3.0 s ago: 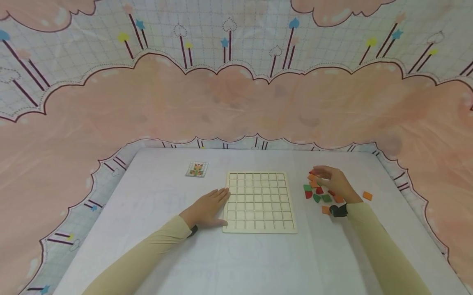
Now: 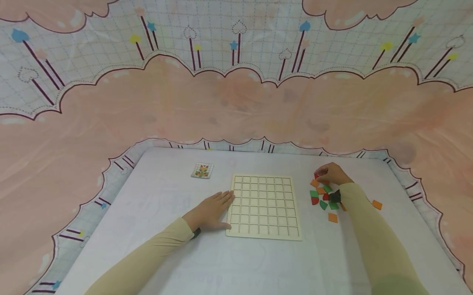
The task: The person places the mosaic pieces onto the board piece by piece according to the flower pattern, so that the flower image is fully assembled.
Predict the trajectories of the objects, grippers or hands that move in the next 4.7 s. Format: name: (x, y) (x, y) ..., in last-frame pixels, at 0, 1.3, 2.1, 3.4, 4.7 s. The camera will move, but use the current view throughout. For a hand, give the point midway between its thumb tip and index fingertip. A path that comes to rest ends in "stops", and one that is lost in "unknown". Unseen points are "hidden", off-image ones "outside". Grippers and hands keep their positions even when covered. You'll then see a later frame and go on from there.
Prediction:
red triangle mosaic piece: (316, 175) (317, 174) (279, 177) (262, 186) (262, 187)
right hand: (310, 178) (310, 176) (273, 179) (259, 187) (270, 179)

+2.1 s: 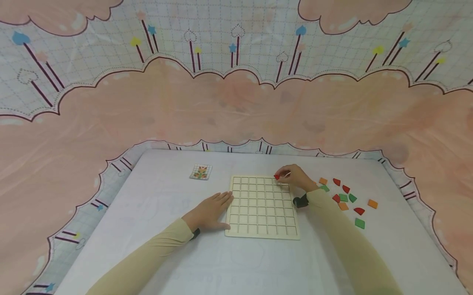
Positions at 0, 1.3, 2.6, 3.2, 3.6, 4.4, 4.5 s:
red triangle mosaic piece: (277, 176) (261, 185) stops
right hand: (271, 178) (257, 187) (268, 179) (304, 184) (307, 198) (307, 203) (308, 203)

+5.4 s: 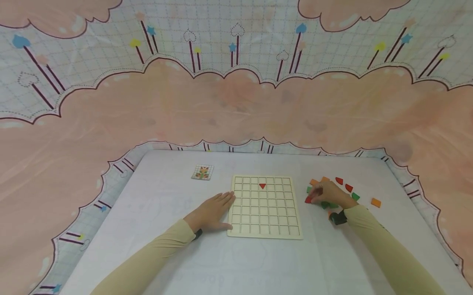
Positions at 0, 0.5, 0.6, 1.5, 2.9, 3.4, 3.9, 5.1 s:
red quarter-circle mosaic piece: (309, 200) (308, 201) (309, 202) (314, 208) (286, 188) (273, 186) stops
right hand: (305, 200) (303, 203) (304, 203) (308, 208) (283, 189) (270, 187) stops

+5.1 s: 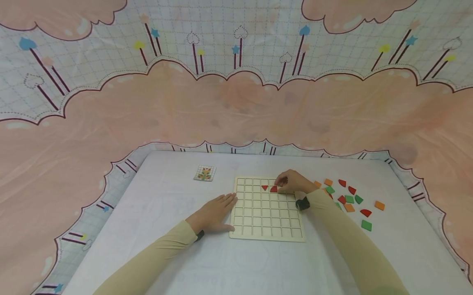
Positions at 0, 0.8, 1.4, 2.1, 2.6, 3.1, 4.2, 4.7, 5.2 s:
red quarter-circle mosaic piece: (330, 197) (330, 197) (330, 197) (329, 198) (328, 197) (322, 199) (319, 199) stops
right hand: (272, 189) (322, 185) (329, 198) (325, 199) (324, 199) (318, 202) (313, 201) stops

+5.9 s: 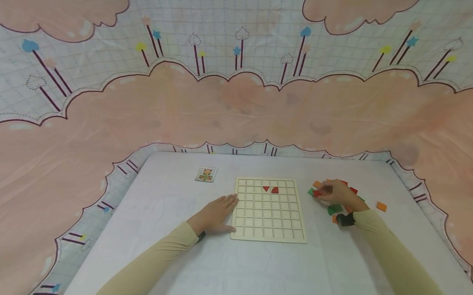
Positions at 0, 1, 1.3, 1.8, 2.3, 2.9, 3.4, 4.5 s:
red quarter-circle mosaic piece: (317, 193) (267, 185) (259, 186) stops
right hand: (313, 196) (262, 188) (255, 189) (254, 191) (250, 188) (256, 189) (256, 189) (304, 180)

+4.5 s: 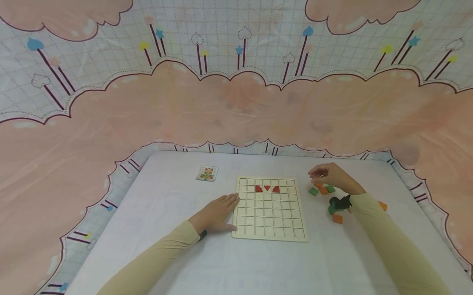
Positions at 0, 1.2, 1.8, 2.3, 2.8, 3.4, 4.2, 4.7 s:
orange square mosaic piece: (324, 191) (324, 191) (324, 191) (324, 192) (324, 191) (303, 188) (278, 195) (276, 196)
right hand: (305, 179) (321, 191) (320, 193) (320, 194) (320, 194) (299, 190) (275, 196) (273, 197)

